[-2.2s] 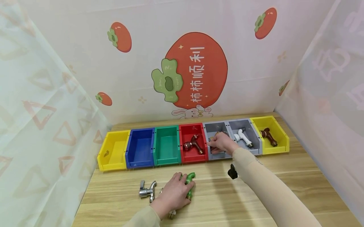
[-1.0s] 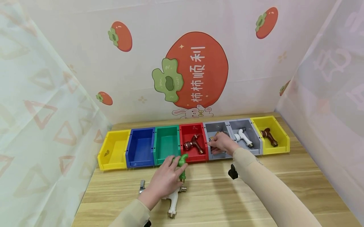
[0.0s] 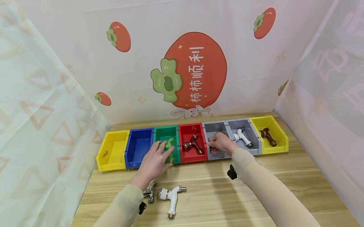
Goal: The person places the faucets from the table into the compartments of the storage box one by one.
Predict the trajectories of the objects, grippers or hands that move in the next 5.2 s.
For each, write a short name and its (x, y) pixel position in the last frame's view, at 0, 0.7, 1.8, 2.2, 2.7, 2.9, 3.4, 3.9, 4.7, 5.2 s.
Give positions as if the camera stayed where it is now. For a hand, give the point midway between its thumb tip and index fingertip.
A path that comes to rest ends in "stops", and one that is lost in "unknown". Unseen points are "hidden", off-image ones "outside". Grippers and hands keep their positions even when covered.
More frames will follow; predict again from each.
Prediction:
white faucet: (172, 196) (172, 196) (172, 196) (172, 196) (172, 196) (172, 196) (172, 196) (172, 196) (174, 194) (176, 189)
left hand: (170, 156) (169, 150) (170, 149) (171, 149) (170, 149) (170, 150) (174, 161) (178, 190) (174, 213) (174, 207)

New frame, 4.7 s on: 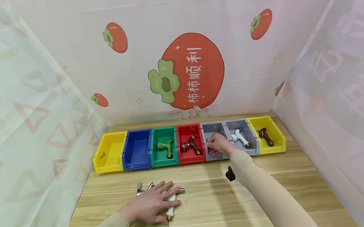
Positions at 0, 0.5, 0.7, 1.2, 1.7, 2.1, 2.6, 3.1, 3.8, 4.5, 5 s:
white faucet: (172, 198) (172, 192) (172, 190) (172, 189) (170, 188) (170, 186) (166, 173) (155, 160) (144, 152) (140, 147) (139, 146)
left hand: (173, 215) (172, 208) (172, 207) (171, 206) (171, 206) (170, 203) (166, 189) (156, 175) (146, 165) (144, 159) (143, 157)

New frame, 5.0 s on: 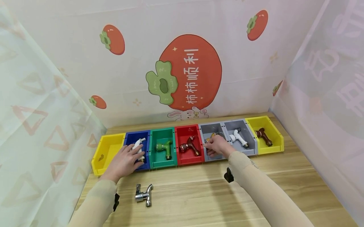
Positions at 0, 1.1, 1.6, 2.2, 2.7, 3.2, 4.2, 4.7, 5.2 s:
left hand: (141, 159) (143, 157) (141, 156) (143, 167) (147, 182) (152, 203) (149, 203) (148, 200) (148, 199)

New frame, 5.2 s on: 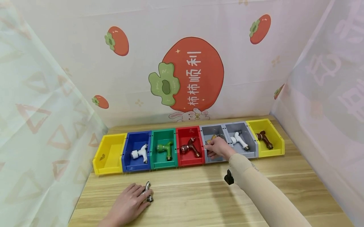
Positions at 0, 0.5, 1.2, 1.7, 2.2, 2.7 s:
chrome faucet: (146, 192) (147, 190) (142, 181) (128, 164) (116, 156) hidden
left hand: (148, 199) (150, 198) (144, 188) (131, 170) (118, 162) unknown

